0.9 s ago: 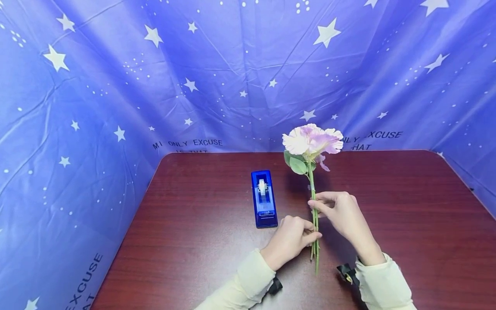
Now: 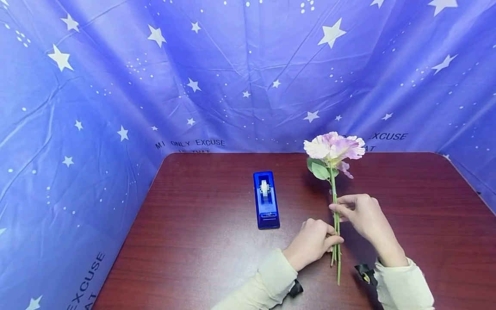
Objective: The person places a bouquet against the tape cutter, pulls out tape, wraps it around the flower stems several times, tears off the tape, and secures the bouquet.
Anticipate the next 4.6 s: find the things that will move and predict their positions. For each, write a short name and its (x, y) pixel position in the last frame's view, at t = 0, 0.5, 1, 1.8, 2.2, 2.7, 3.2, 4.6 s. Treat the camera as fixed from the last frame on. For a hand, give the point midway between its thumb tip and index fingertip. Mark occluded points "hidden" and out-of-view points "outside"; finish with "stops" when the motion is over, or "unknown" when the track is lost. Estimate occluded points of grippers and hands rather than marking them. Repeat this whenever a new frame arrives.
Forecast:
bouquet of pink and white flowers: (333, 183) (341, 185) (346, 189) (349, 198) stops
left hand: (349, 243) (358, 243) (365, 248) (369, 253) (369, 254) (369, 251) (366, 248) (336, 216)
right hand: (339, 206) (347, 208) (353, 212) (357, 217) (356, 219) (357, 219) (359, 217) (344, 207)

